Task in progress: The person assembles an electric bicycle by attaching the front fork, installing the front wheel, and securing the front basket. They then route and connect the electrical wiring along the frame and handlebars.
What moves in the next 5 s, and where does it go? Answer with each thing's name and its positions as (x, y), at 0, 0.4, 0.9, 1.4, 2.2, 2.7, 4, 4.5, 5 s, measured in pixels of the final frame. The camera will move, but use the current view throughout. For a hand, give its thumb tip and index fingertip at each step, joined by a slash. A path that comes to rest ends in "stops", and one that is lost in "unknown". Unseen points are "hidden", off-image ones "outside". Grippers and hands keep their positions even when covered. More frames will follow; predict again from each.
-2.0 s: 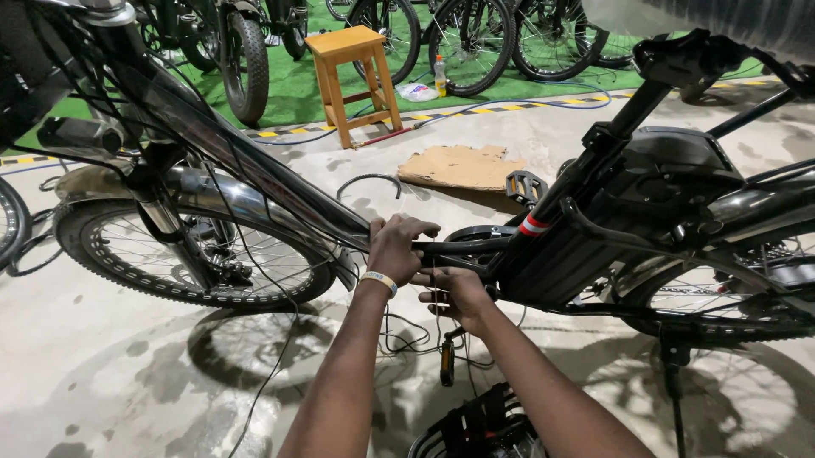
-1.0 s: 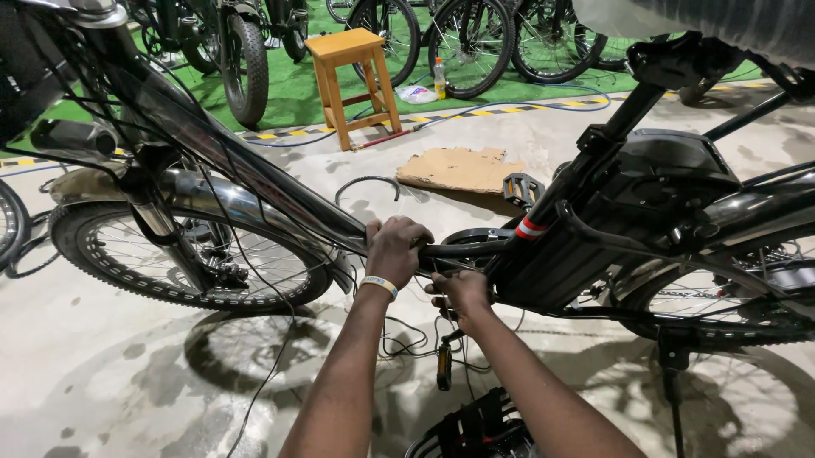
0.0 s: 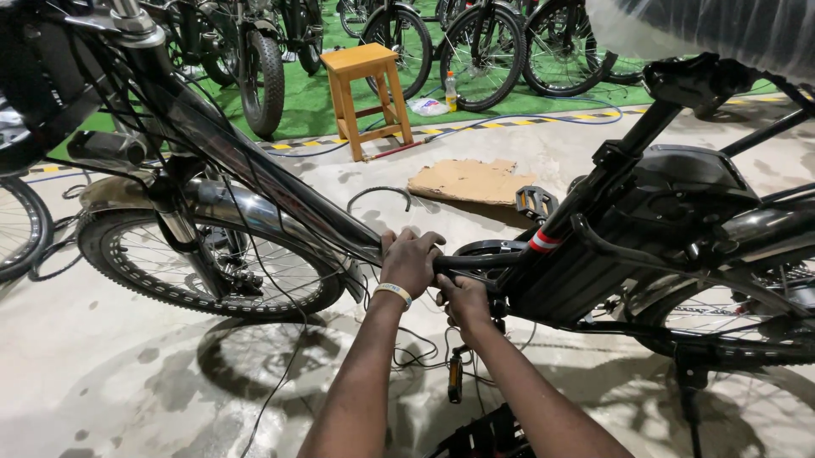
left hand: (436, 250)/(441, 242) (439, 259)/(447, 251) (435, 250)/(434, 252) (435, 259)/(441, 252) (436, 263)/(448, 255) (436, 261)/(448, 256) (433, 262)/(445, 254) (432, 263)/(445, 254) (440, 264)/(451, 256)
right hand: (439, 276)/(436, 289) (437, 280)/(437, 288) (432, 280)/(433, 279) (443, 255)/(442, 250) (452, 256)/(453, 250) stops

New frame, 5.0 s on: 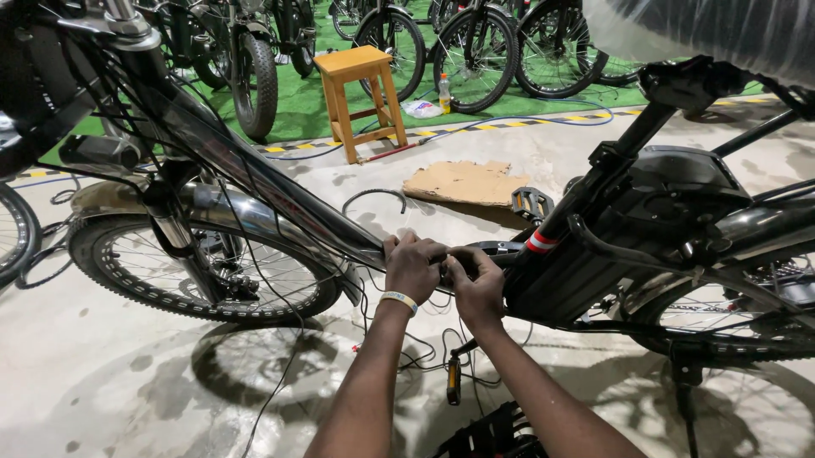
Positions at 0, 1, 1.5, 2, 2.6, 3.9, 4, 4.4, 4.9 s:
white zip tie: (446, 261) (453, 258) (478, 284) hidden hidden (438, 282) (432, 282) (419, 288) hidden
left hand: (438, 264)/(448, 257) (448, 260)/(452, 253) (417, 247)/(428, 238) (362, 269)/(356, 265) (359, 270)/(361, 264) (361, 300)/(361, 335) (359, 283)/(373, 304) (331, 250)/(338, 245) (340, 258)/(350, 270)
right hand: (450, 256)/(449, 250) (469, 261)/(468, 254) (485, 201)/(485, 189) (420, 282)/(425, 261) (403, 264)/(406, 250) (385, 244)/(394, 249) (386, 227)/(393, 243) (369, 249)/(382, 254) (393, 303)/(390, 294)

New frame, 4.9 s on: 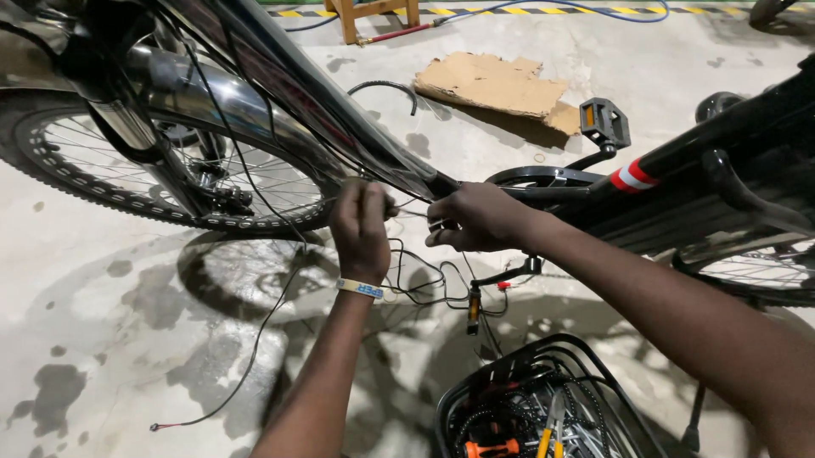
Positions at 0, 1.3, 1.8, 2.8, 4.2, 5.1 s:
long thin black cable with connector: (304, 244) (304, 244) (304, 244) (320, 126) (323, 105) (386, 107)
left hand: (373, 182)/(385, 198) (285, 180)/(291, 191) (358, 191)/(374, 191) (307, 190)/(322, 199) (309, 185)/(320, 177) (460, 122)/(467, 109)
right hand: (434, 241)/(430, 229) outside/(253, 18) (272, 73)/(285, 99) (285, 13)/(303, 19) outside/(341, 2) (483, 142)/(488, 138)

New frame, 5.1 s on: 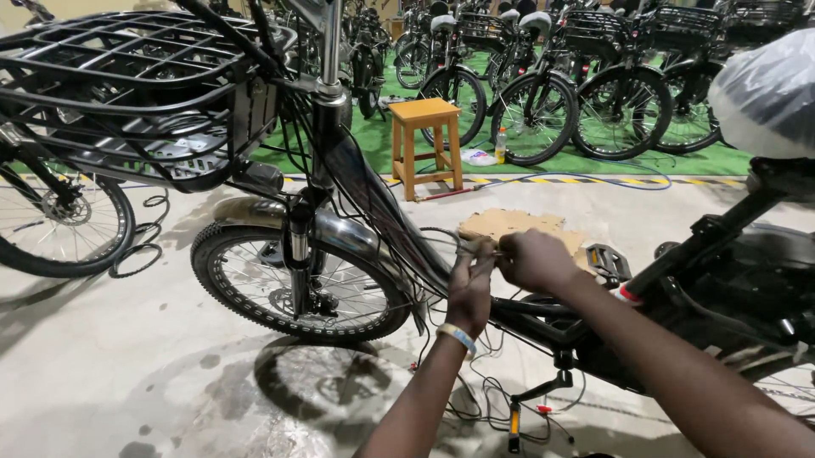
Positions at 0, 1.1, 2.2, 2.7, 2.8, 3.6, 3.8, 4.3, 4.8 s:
white zip tie: hidden hidden (496, 293) (499, 307) (499, 310) (503, 333) (499, 335) (510, 349) (510, 353)
long thin black cable with connector: (439, 242) (479, 284) (494, 328) (501, 333) (502, 334) (474, 365) (467, 367) (478, 368) (481, 363)
left hand: (488, 246)/(493, 240) (496, 306)/(506, 316) (493, 296)/(488, 290) (498, 304)/(497, 297) (500, 306)/(498, 300) (504, 318)/(500, 306) (504, 319)/(502, 307) (506, 319)/(507, 304) (510, 323)/(511, 303)
right hand: (506, 261)/(509, 260) (557, 269)/(552, 263) (505, 304)/(499, 291) (540, 272)/(551, 271) (540, 268)/(546, 266) (504, 331)/(510, 321) (494, 340)/(493, 340) (510, 370)/(513, 373) (499, 375)/(504, 372)

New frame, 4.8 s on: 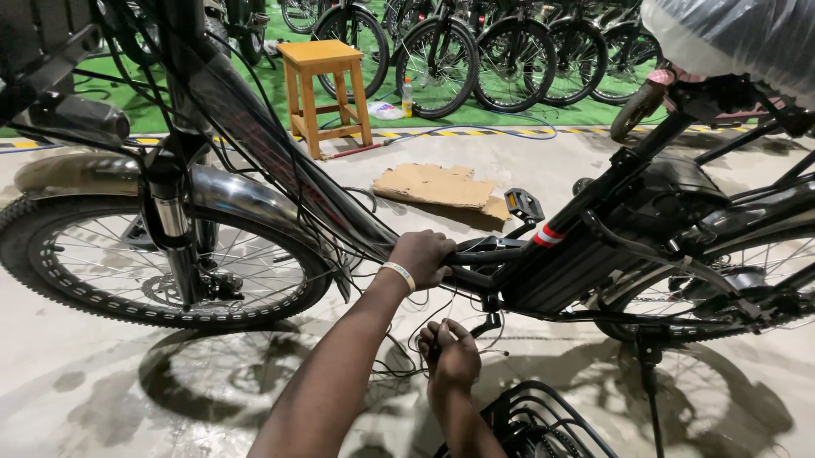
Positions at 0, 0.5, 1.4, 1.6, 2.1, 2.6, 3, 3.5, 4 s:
white zip tie: (451, 303) (428, 308) (434, 308) (449, 288) (442, 296) (441, 277) stops
long thin black cable with connector: (427, 318) (433, 313) (426, 320) (421, 327) (426, 316) (415, 328) (414, 324) (409, 331) (406, 332)
left hand: (448, 272)/(447, 253) (450, 271)/(443, 255) (453, 273)/(443, 256) (449, 273)/(446, 248) (446, 274)/(445, 248) (439, 245)/(435, 243) (448, 243)/(443, 230) stops
right hand: (443, 326)/(446, 322) (425, 330)/(424, 327) (434, 320)/(436, 316) (449, 309)/(447, 311) (439, 324)/(434, 329) (444, 278)/(446, 274) (441, 278)/(441, 273) (441, 287)/(435, 277) (436, 291)/(432, 282)

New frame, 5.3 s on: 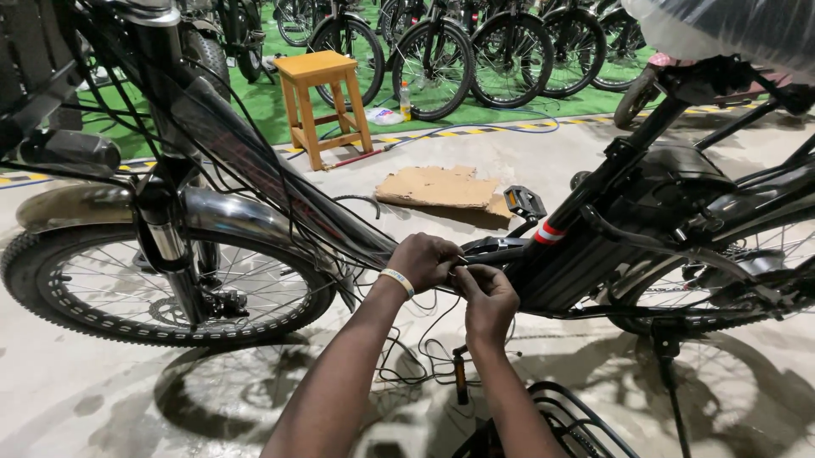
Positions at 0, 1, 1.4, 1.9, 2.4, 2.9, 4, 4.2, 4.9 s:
left hand: (451, 262)/(454, 261) (452, 262)/(456, 263) (449, 264)/(454, 265) (452, 265)/(452, 267) (453, 264)/(453, 264) (444, 264)/(463, 260) (452, 264)/(461, 238) (442, 266)/(445, 249) (422, 274)/(433, 253)
right hand: (458, 267)/(468, 264) (461, 265)/(470, 262) (465, 261)/(472, 257) (458, 261)/(465, 260) (458, 260)/(467, 263) (463, 266)/(474, 260) (455, 304)/(478, 305) (461, 290)/(471, 288) (468, 278)/(478, 274)

